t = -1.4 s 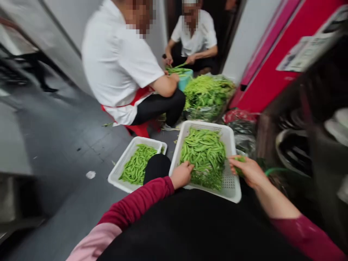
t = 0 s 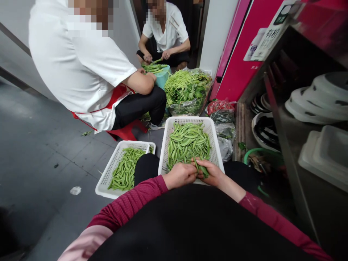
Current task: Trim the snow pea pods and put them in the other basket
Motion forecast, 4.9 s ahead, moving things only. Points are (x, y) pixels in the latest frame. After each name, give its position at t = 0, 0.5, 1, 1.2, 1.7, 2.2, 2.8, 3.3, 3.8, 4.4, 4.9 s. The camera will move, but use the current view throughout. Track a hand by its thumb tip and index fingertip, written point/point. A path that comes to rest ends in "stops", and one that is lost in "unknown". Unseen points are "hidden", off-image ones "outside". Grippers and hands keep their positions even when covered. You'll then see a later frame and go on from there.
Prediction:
handful of green snow pea pods: (201, 170) (203, 170) (199, 175) (197, 177) (227, 157) (208, 168) (206, 167) (218, 159) (202, 176) (230, 147) (222, 155)
left hand: (195, 173)/(194, 177) (178, 155)/(178, 156) (186, 178)/(186, 179) (189, 177)/(188, 182) (200, 160)/(200, 161) (199, 172)/(197, 175) (196, 165)/(196, 168) (192, 173)/(195, 164) (196, 176)/(192, 178) (190, 173)/(191, 173) (189, 175)/(190, 178)
right hand: (196, 161)/(194, 160) (196, 170)/(193, 167) (195, 182)/(193, 178) (193, 180)/(192, 179) (224, 147)/(226, 148) (204, 160)/(206, 162) (200, 167)/(199, 167) (209, 158)/(210, 156) (200, 179)/(200, 178) (217, 146)/(217, 144) (200, 158)/(200, 160)

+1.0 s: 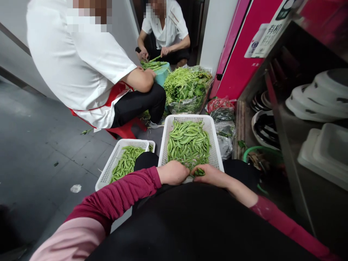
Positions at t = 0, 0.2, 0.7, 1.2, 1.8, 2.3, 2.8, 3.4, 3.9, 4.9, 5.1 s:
handful of green snow pea pods: (198, 173) (196, 174) (226, 155) (207, 165) (205, 165) (216, 156) (201, 174) (229, 144) (221, 153) (204, 170) (209, 174)
left hand: (185, 176)/(185, 177) (188, 175)/(186, 180) (199, 158)/(199, 159) (198, 170)/(196, 173) (195, 163)/(195, 166) (191, 171)/(194, 161) (195, 174)/(190, 176) (189, 170)/(190, 171) (188, 173)/(189, 176) (186, 163)/(185, 166) (183, 162)/(186, 160)
right hand: (194, 179)/(192, 176) (191, 178)/(191, 177) (223, 145)/(225, 146) (203, 158)/(205, 160) (199, 165)/(198, 165) (208, 155)/(209, 154) (199, 177)/(199, 176) (216, 144)/(216, 142) (199, 156)/(199, 158) (196, 165)/(197, 165) (199, 167)/(200, 168)

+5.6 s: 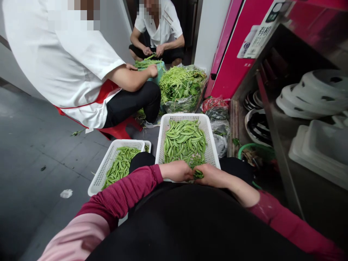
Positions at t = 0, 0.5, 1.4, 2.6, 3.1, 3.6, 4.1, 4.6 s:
handful of green snow pea pods: (198, 174) (218, 158) (202, 162) (203, 160) (232, 156) (200, 167) (214, 162) (210, 168)
left hand: (191, 175)/(188, 179) (189, 168)/(190, 168) (193, 160)/(191, 162) (197, 161)/(193, 166) (186, 162)/(187, 162) (194, 164)/(189, 167) (194, 166)/(190, 170) (196, 172)/(196, 174)
right hand: (196, 180)/(197, 176) (215, 149)/(217, 148) (198, 162)/(195, 161) (197, 163)/(196, 162) (231, 146)/(229, 144) (197, 168)/(194, 165) (205, 164)/(205, 161) (205, 164)/(205, 163)

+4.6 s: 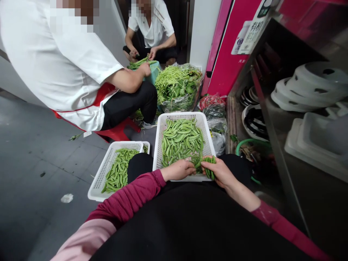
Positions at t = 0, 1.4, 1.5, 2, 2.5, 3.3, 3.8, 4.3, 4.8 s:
small bunch of green snow pea pods: hidden hidden hidden hidden (195, 155) (192, 153) (201, 154) (197, 157) (211, 143)
left hand: (194, 170)/(194, 172) (184, 178)/(184, 180) (181, 178)/(182, 179) (187, 157)/(188, 156) (187, 158)/(187, 156) (190, 153)/(192, 154) (185, 164)/(185, 165) (190, 163)/(189, 169) (188, 171)/(190, 173)

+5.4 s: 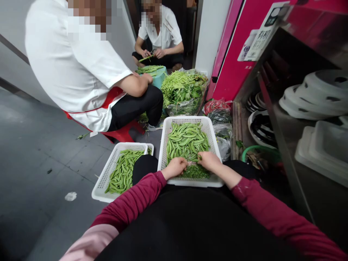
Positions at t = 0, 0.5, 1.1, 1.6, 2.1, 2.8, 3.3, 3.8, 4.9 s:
small bunch of green snow pea pods: (196, 160) (204, 163) (207, 166) (209, 162) (204, 164) (217, 159) (202, 160) (206, 170) (222, 158)
left hand: (187, 165)/(190, 167) (196, 160)/(196, 164) (192, 174)/(193, 176) (197, 170)/(197, 175) (195, 166)/(194, 172) (187, 163)/(188, 163) (189, 157)/(192, 155) (198, 167)/(199, 172) (186, 176)/(187, 176)
right hand: (199, 162)/(199, 161) (199, 165)/(203, 166) (201, 164)/(203, 165) (204, 165)/(204, 161) (200, 164)/(206, 168) (211, 156)/(210, 157) (196, 162)/(195, 163) (204, 168)/(200, 165) (214, 157)/(212, 155)

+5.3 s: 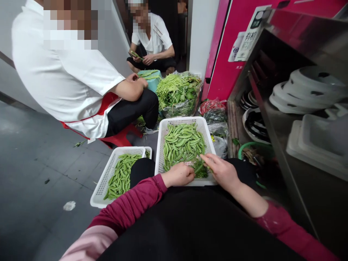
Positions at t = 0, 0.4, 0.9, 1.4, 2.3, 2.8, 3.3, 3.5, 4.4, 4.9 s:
small bunch of green snow pea pods: (203, 164) (203, 165) (224, 163) (201, 161) (210, 161) (222, 162) (215, 165) (203, 162) (214, 159) (217, 157)
left hand: (195, 175)/(192, 180) (193, 168)/(194, 176) (188, 162)/(189, 163) (193, 164)/(194, 165) (193, 171)/(192, 177) (186, 171)/(190, 169) (188, 163)/(187, 163) (191, 169)/(189, 170) (184, 168)/(182, 171) (199, 165)/(196, 168)
right hand: (204, 164)/(199, 160) (200, 160)/(197, 163) (219, 149)/(220, 152) (195, 161)/(196, 162) (205, 162)/(201, 158) (218, 152)/(220, 155) (205, 160)/(206, 161) (197, 160)/(199, 162) (207, 159)/(208, 159) (208, 158)/(207, 153)

